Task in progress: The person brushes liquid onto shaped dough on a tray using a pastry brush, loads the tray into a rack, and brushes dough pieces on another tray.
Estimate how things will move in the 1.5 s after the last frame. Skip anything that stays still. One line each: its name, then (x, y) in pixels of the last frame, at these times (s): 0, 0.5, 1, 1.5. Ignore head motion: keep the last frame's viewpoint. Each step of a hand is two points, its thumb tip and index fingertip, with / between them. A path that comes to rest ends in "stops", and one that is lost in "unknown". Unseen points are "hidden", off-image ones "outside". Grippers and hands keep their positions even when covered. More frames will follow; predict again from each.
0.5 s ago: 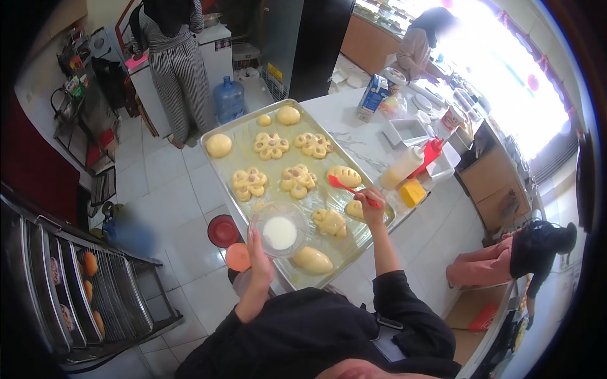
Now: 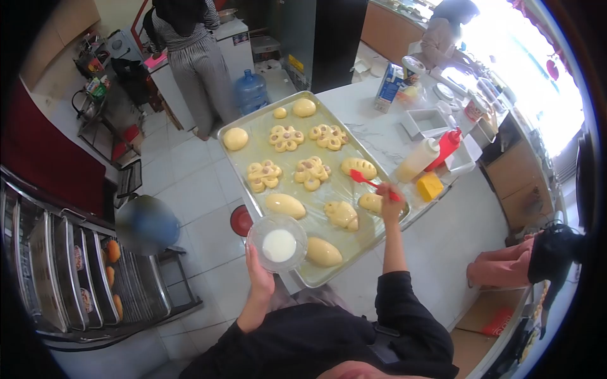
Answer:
clear plastic bowl of milk: (278, 244) (281, 264) (276, 292) (349, 208)
red pastry brush: (374, 185) (314, 260) (304, 291) (374, 216)
left hand: (249, 246)/(255, 233) (250, 263)/(260, 251) (247, 286)/(259, 272) (280, 237)/(274, 222)
right hand: (385, 185)/(383, 189) (358, 249)/(340, 257) (299, 300)/(304, 279) (371, 222)/(373, 202)

